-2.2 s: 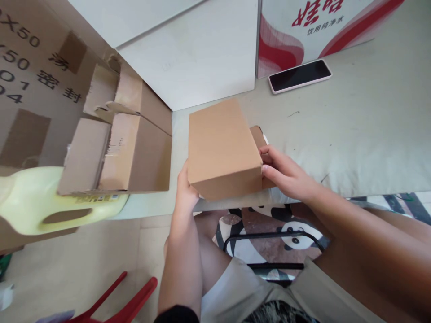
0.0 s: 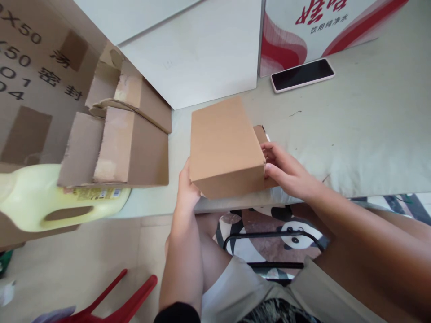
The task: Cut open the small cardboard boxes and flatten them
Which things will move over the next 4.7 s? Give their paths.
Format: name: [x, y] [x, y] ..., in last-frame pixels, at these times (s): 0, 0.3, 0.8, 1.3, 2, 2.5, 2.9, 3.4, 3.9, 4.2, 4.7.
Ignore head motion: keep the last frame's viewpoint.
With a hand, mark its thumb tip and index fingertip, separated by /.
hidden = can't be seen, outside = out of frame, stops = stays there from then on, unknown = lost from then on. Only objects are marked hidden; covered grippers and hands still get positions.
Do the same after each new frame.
small brown cardboard box: [226, 149] [227, 149] [232, 148] [235, 146] [226, 137] [232, 136] [242, 129] [250, 131] [251, 130] [247, 129] [234, 128]
left hand: [206, 171]/[204, 156] [205, 168]/[203, 155] [205, 168]/[204, 157] [191, 161]/[193, 152] [202, 163]/[197, 150] [194, 159]/[200, 162] [218, 180]/[203, 146] [220, 181]/[204, 148] [216, 167]/[204, 150] [207, 165]/[201, 149] [198, 158]/[192, 148]
right hand: [259, 167]/[255, 153] [263, 163]/[259, 149] [288, 142]/[276, 146] [271, 159]/[269, 161] [258, 167]/[255, 171] [267, 152]/[263, 153] [278, 143]/[273, 146] [297, 131]/[310, 146] [291, 134]/[286, 146] [284, 139]/[280, 151] [269, 147]/[274, 161]

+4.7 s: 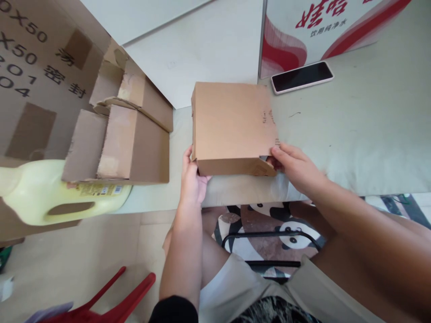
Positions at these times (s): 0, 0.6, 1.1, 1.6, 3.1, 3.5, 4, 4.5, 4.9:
small brown cardboard box: [234, 127] [152, 96] [222, 138] [233, 137] [220, 125] [224, 129] [224, 131] [227, 131] [229, 131]
white utility knife: hidden [272, 148] [294, 135] [252, 170] [267, 173] [278, 182] [282, 186] [280, 203] [276, 212]
left hand: [198, 156]/[193, 147] [131, 171]/[105, 170] [207, 174]/[188, 156] [225, 178]/[203, 158] [200, 164]/[183, 152] [215, 162]/[200, 153] [220, 163]/[208, 155] [221, 163]/[213, 154] [222, 165]/[217, 155]
right hand: [268, 146]/[272, 160] [276, 158]/[276, 151] [297, 142]/[284, 140] [264, 167]/[255, 164] [279, 208]/[268, 191] [314, 209]/[286, 208] [311, 205]/[287, 209] [292, 214]/[286, 226] [270, 208]/[279, 224]

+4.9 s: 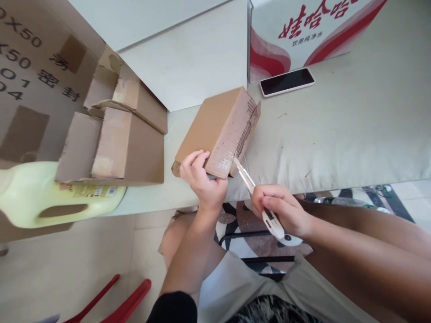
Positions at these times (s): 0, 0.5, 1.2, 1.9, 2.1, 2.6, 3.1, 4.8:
small brown cardboard box: [219, 131] [217, 129] [227, 138] [232, 137] [229, 139] [180, 124] [239, 138] [239, 159]
white utility knife: [261, 203] [249, 192] [267, 203] [267, 225] [264, 203] [296, 160] [315, 163] hidden
left hand: [214, 163]/[208, 153] [210, 163]/[201, 153] [237, 170]/[234, 164] [235, 174]/[234, 163] [216, 167]/[206, 156] [142, 159]/[162, 146] [200, 158]/[193, 151] [197, 156]/[179, 145]
right hand: [255, 198]/[264, 214] [245, 200]/[235, 182] [245, 175]/[251, 185] [240, 191]/[244, 203] [242, 185]/[248, 193] [275, 158]/[269, 146] [265, 158]/[258, 146] [290, 140]/[278, 140]

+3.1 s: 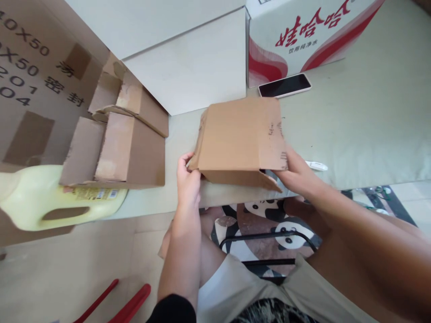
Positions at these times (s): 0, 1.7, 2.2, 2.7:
small brown cardboard box: [239, 142] [242, 161] [225, 157] [246, 177]
left hand: [200, 161]/[193, 154] [198, 159]/[180, 148] [167, 157]/[179, 163] [192, 154]/[205, 163]
right hand: [264, 161]/[258, 149] [288, 144]/[277, 143] [282, 145]/[275, 158] [276, 152]/[273, 152]

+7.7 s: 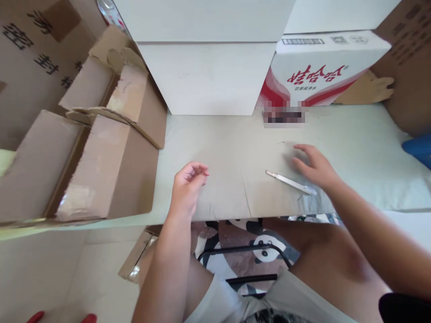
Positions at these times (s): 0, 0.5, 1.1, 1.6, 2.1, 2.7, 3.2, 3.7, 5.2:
small brown cardboard box: [91, 169] [91, 169] [91, 169] [91, 169] [77, 220] [235, 186] [265, 174] [267, 166] [266, 166]
white utility knife: [292, 183] [292, 183] [292, 183] [292, 183] [291, 196] [353, 186] [412, 207] [392, 197] [395, 191]
left hand: [207, 178]/[206, 170] [220, 174]/[217, 172] [223, 176]/[219, 168] [128, 239]/[90, 212] [111, 276]/outside [264, 241]/[254, 247] [292, 215]/[267, 196] [292, 186]/[264, 137] [294, 195]/[293, 151]
right hand: [290, 159]/[289, 147] [281, 173]/[278, 169] [274, 178]/[271, 174] [270, 185]/[269, 178] [279, 191]/[276, 187] [333, 172]/[322, 174] [380, 192]/[325, 175] [340, 183]/[336, 164] [344, 180]/[335, 162]

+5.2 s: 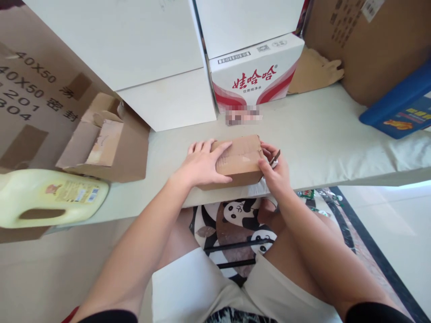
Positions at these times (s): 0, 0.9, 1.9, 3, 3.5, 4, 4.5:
small brown cardboard box: [232, 161] [244, 163] [249, 167] stops
white utility knife: [273, 161] [284, 161] [283, 156] [288, 96] [264, 152] [254, 155] [256, 156]
left hand: [231, 179]/[230, 144] [220, 155]/[216, 143] [224, 158]/[234, 150] [224, 158]/[235, 151] [234, 160]/[241, 151] stops
right hand: [258, 160]/[260, 147] [264, 160]/[263, 151] [275, 152]/[276, 149] [279, 127]/[282, 115] [251, 151]/[248, 144] [248, 157]/[242, 154] [250, 157]/[245, 156]

